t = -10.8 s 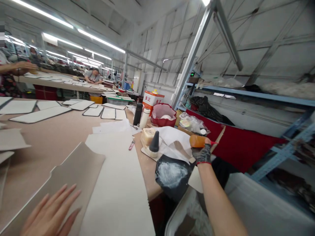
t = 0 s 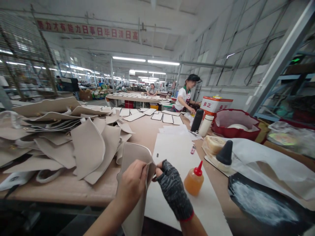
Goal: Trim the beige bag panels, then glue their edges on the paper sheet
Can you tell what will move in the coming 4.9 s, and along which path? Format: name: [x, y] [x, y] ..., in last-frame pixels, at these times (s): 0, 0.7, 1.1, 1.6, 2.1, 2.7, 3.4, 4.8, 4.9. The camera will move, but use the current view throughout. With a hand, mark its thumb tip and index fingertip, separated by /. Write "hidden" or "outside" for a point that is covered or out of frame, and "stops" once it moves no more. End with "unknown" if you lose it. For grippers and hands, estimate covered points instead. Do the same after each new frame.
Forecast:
beige bag panel: [134, 180] [142, 188] [147, 191] [147, 176] [150, 169] [147, 183] [159, 199] [147, 190] [149, 192]
left hand: [147, 168]/[147, 173] [151, 157]/[152, 162] [144, 151]/[146, 154] [150, 147]/[151, 152] [140, 142]/[143, 146] [147, 140]/[150, 135] [129, 162]/[140, 146] [134, 167]/[139, 168] [136, 169]/[141, 170]
right hand: [156, 166]/[155, 172] [150, 177]/[152, 176] [165, 167]/[166, 175] [148, 189]/[152, 177] [168, 173]/[170, 173] [165, 173]/[163, 174] [174, 178]/[172, 180] [166, 176]/[165, 172] [165, 173]/[165, 170]

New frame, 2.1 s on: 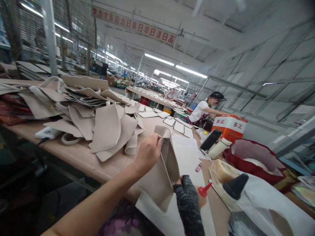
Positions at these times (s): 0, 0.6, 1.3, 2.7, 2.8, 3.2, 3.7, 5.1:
beige bag panel: [160, 167] [156, 179] [164, 198] [153, 185] [154, 187] [155, 187] [156, 189] [145, 191]
left hand: [161, 139]/[162, 144] [167, 140]/[170, 136] [145, 153]/[156, 143] [147, 159]/[149, 162] [148, 161]/[150, 165] [151, 166]/[152, 170] [149, 167]/[150, 170] [139, 156]/[145, 165]
right hand: [174, 178]/[175, 179] [175, 177]/[170, 177] [183, 185]/[179, 186] [173, 180]/[172, 175] [173, 176]/[172, 174] [175, 170]/[173, 172] [180, 165]/[177, 171] [170, 190]/[165, 188]

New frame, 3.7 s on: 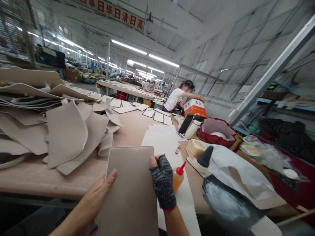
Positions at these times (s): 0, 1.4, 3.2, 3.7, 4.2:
beige bag panel: [130, 190] [119, 196] hidden [177, 144] [177, 144]
beige bag panel: [66, 132] [66, 132] [66, 132] [66, 132] [58, 121]
left hand: [119, 170]/[125, 170] [110, 159]/[119, 167] [121, 144]/[126, 148] [97, 151]/[97, 152] [69, 139]/[69, 128]
right hand: [154, 158]/[152, 164] [145, 186]/[141, 186] unknown

